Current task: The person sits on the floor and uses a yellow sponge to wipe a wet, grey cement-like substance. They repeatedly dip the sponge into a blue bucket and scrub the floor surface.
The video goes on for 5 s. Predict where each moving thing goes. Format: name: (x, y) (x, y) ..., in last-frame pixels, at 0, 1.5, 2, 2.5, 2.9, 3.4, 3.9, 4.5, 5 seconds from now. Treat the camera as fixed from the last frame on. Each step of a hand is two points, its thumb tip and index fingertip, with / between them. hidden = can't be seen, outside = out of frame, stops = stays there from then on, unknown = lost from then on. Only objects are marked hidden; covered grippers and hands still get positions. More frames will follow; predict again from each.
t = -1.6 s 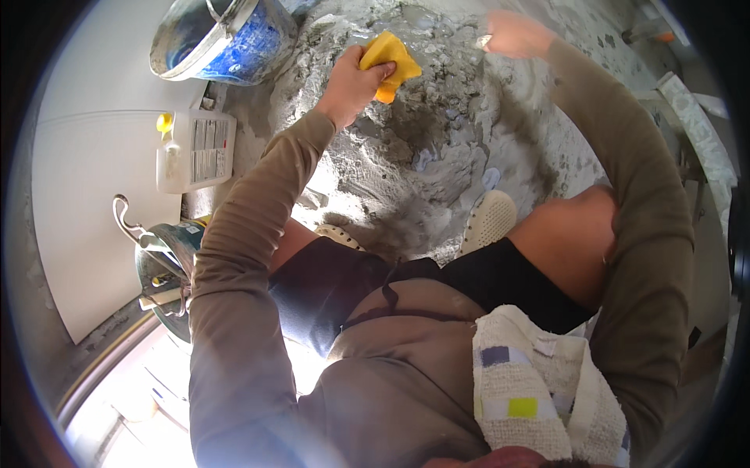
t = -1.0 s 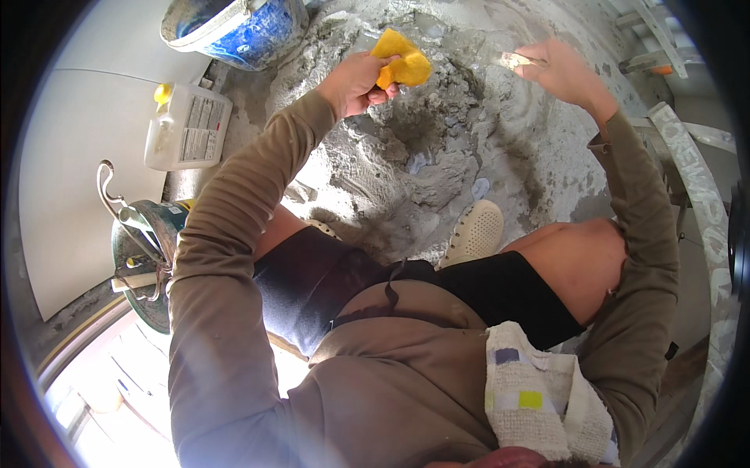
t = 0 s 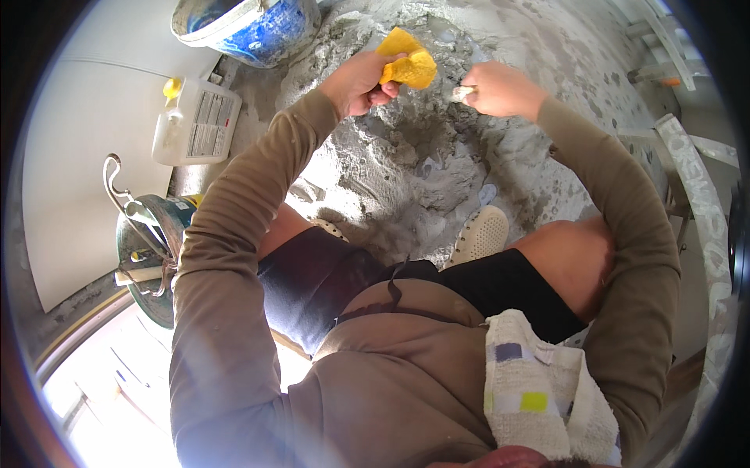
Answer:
yellow sponge: (408, 60) (355, 50) (340, 47) (342, 58) (334, 53) (343, 63) (360, 66) (351, 61) (237, 19)
small trowel with pale handle: (459, 94) (456, 109) (445, 77) (490, 84) (457, 98) (493, 86) (465, 97) (482, 67) (468, 64)
left hand: (402, 55)/(407, 66) (355, 45)/(361, 60) (340, 44)/(344, 58) (341, 53)/(345, 66) (334, 50)/(339, 61) (342, 58)/(347, 67) (361, 60)/(363, 70) (350, 54)/(356, 62) (236, 8)/(244, 12)
right hand: (473, 102)/(476, 99) (474, 122)/(469, 111) (459, 88)/(465, 92) (498, 97)/(498, 94) (467, 108)/(471, 108) (505, 92)/(511, 99) (473, 122)/(475, 110) (492, 77)/(488, 70) (482, 70)/(481, 64)

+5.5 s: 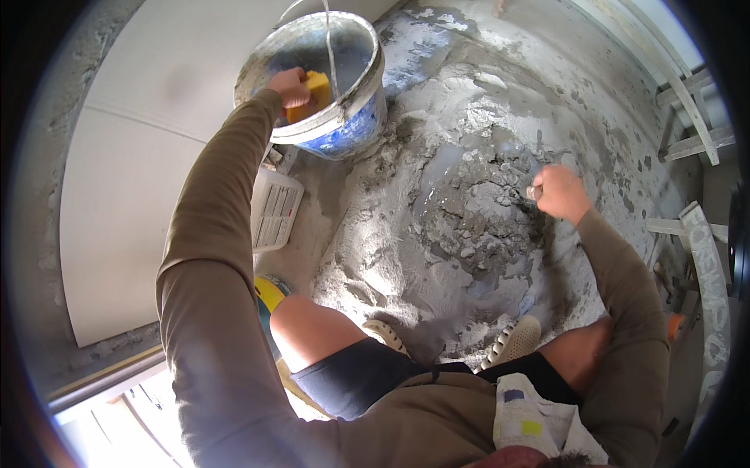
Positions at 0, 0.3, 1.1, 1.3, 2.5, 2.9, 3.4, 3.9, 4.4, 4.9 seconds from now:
yellow sponge: (309, 95) (348, 90) (254, 78) (292, 125) (506, 183) (503, 204) (496, 189) (474, 149) (476, 158) (491, 217)
left hand: (312, 96)/(306, 77) (334, 95)/(328, 84) (255, 73)/(257, 70) (297, 122)/(307, 112) (512, 179)/(508, 181) (516, 192)/(513, 197) (505, 174)/(506, 180) (479, 127)/(484, 146) (484, 137)/(488, 154) (499, 195)/(499, 206)
right hand: (538, 193)/(541, 191) (537, 212)/(537, 206) (538, 192)/(540, 186) (543, 191)/(543, 184) (543, 187)/(541, 170) stops

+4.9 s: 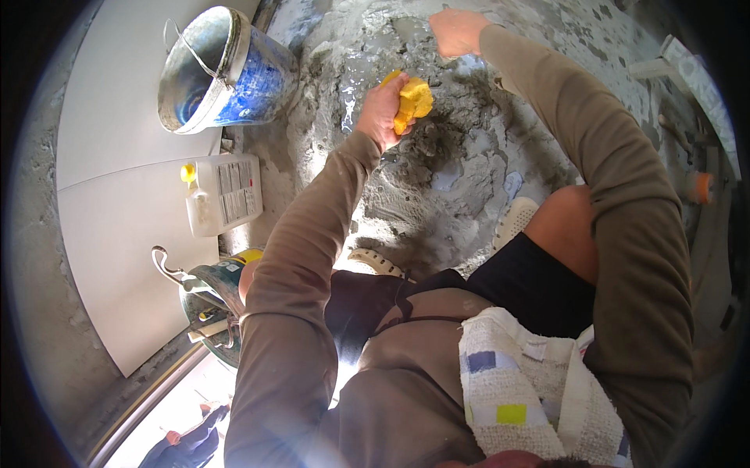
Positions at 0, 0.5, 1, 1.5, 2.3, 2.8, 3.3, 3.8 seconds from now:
yellow sponge: (409, 99) (378, 92) (324, 104) (343, 108) (303, 86) (315, 90) (305, 86) (287, 87)
small trowel with pale handle: (444, 56) (460, 77) (500, 106) (494, 93) (493, 86) (492, 95) (567, 119) (543, 101)
left hand: (405, 74)/(414, 85) (356, 70)/(382, 77) (306, 86)/(333, 84) (326, 88)/(353, 87) (281, 77)/(307, 69) (296, 78)/(322, 74) (281, 73)/(311, 68) (262, 75)/(295, 67)
right hand: (451, 47)/(450, 40) (474, 77)/(474, 73) (504, 101)/(518, 115) (509, 97)/(523, 96) (509, 114)/(516, 105) (511, 121)/(516, 108) (560, 133)/(564, 138) (536, 117)/(541, 120)

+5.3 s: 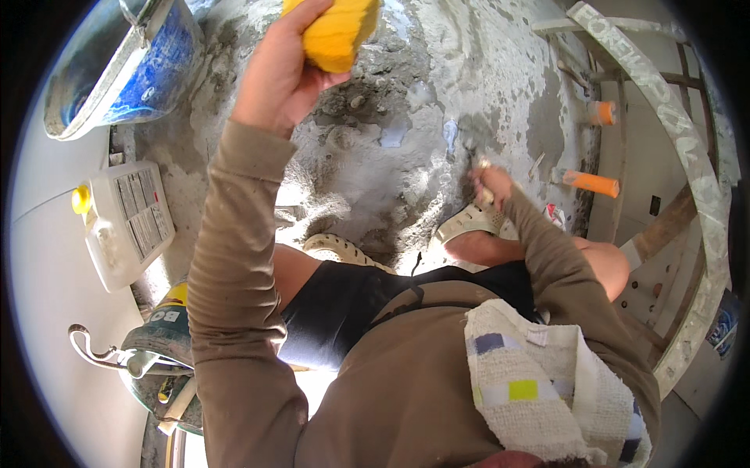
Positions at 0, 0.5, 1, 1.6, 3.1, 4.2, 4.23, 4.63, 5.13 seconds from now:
yellow sponge: (335, 28) (294, 28) (327, 39) (334, 31) (291, 13) (291, 8) (287, 5) outside (249, 5)
small trowel with pale handle: (480, 167) (469, 128) (472, 192) (466, 147) (474, 73) (469, 59) (470, 58) (430, 15) (455, 18)
left hand: outside outside outside outside/(341, 4) outside outside outside outside outside
right hand: (471, 170)/(472, 176) (456, 137)/(460, 140) (458, 197)/(461, 201) (454, 156)/(459, 157) (462, 82)/(468, 84) (461, 69)/(465, 72) (464, 67)/(467, 70) (436, 26)/(439, 18) (458, 37)/(462, 38)

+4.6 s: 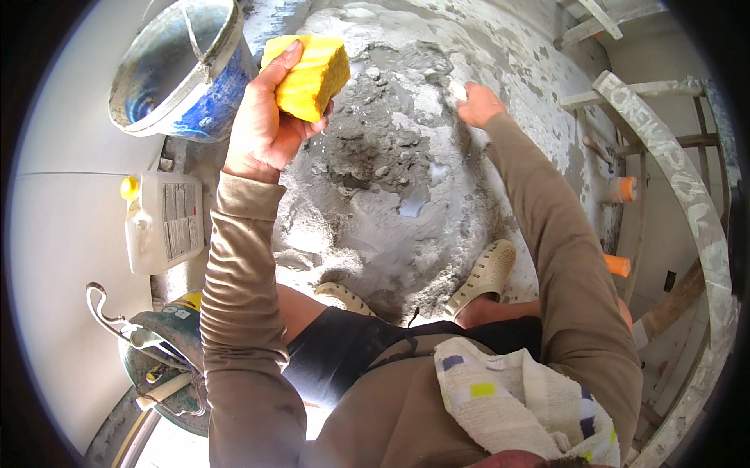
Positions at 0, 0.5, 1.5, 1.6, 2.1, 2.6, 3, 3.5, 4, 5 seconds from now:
yellow sponge: (309, 75) (291, 79) (314, 83) (324, 86) (320, 91) (307, 106) (299, 102) (261, 88) (238, 114) (262, 79)
small trowel with pale handle: (458, 91) (480, 95) (489, 100) (480, 96) (484, 208) (497, 224) (472, 224) (440, 156) (424, 159) (429, 103)
left hand: (294, 46)/(315, 53) (274, 52)/(300, 57) (299, 55)/(320, 64) (312, 57)/(332, 67) (298, 61)/(322, 66) (293, 54)/(323, 59) (279, 49)/(311, 53) (234, 45)/(260, 39) (210, 49)/(231, 40) (236, 49)/(258, 53)
right hand: (462, 103)/(466, 95) (482, 114)/(486, 116) (481, 111)/(486, 112) (481, 113)/(485, 111) (475, 216)/(477, 217) (487, 238)/(489, 238) (460, 234)/(462, 236) (449, 176)/(454, 165) (427, 162)/(441, 157) (437, 106)/(457, 104)

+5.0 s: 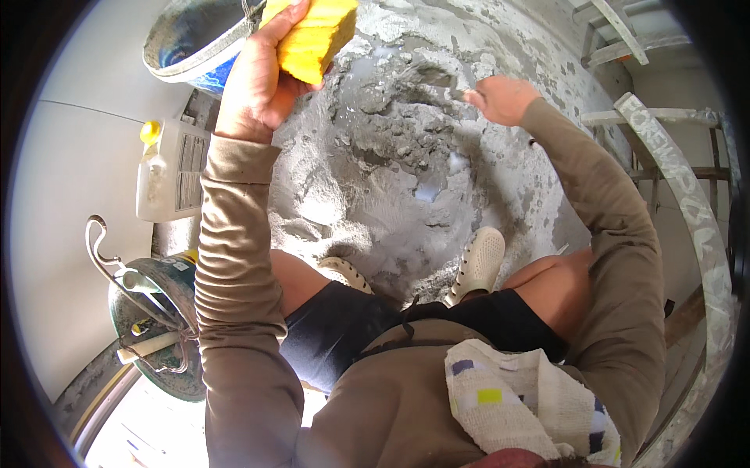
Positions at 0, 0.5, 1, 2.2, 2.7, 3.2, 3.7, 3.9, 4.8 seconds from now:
yellow sponge: (314, 35) (327, 37) (357, 33) (356, 37) (340, 47) (349, 41) (360, 51) (357, 49) (368, 51)
small trowel with pale handle: (462, 95) (458, 83) (477, 84) (471, 110) (487, 94) (472, 103) (441, 98) (486, 86) (438, 127)
left hand: (298, 2)/(313, 13) outside/(328, 11) outside/(363, 9) (347, 2)/(364, 18) (330, 11)/(347, 24) (336, 6)/(353, 21) (353, 19)/(367, 31) (347, 17)/(364, 29) (357, 19)/(372, 33)
right hand: (470, 98)/(488, 100) (453, 82)/(468, 92) (477, 89)/(491, 92) (470, 110)/(483, 119) (489, 95)/(500, 99) (477, 106)/(488, 110) (454, 106)/(462, 103) (490, 93)/(508, 93) (450, 141)/(450, 137)

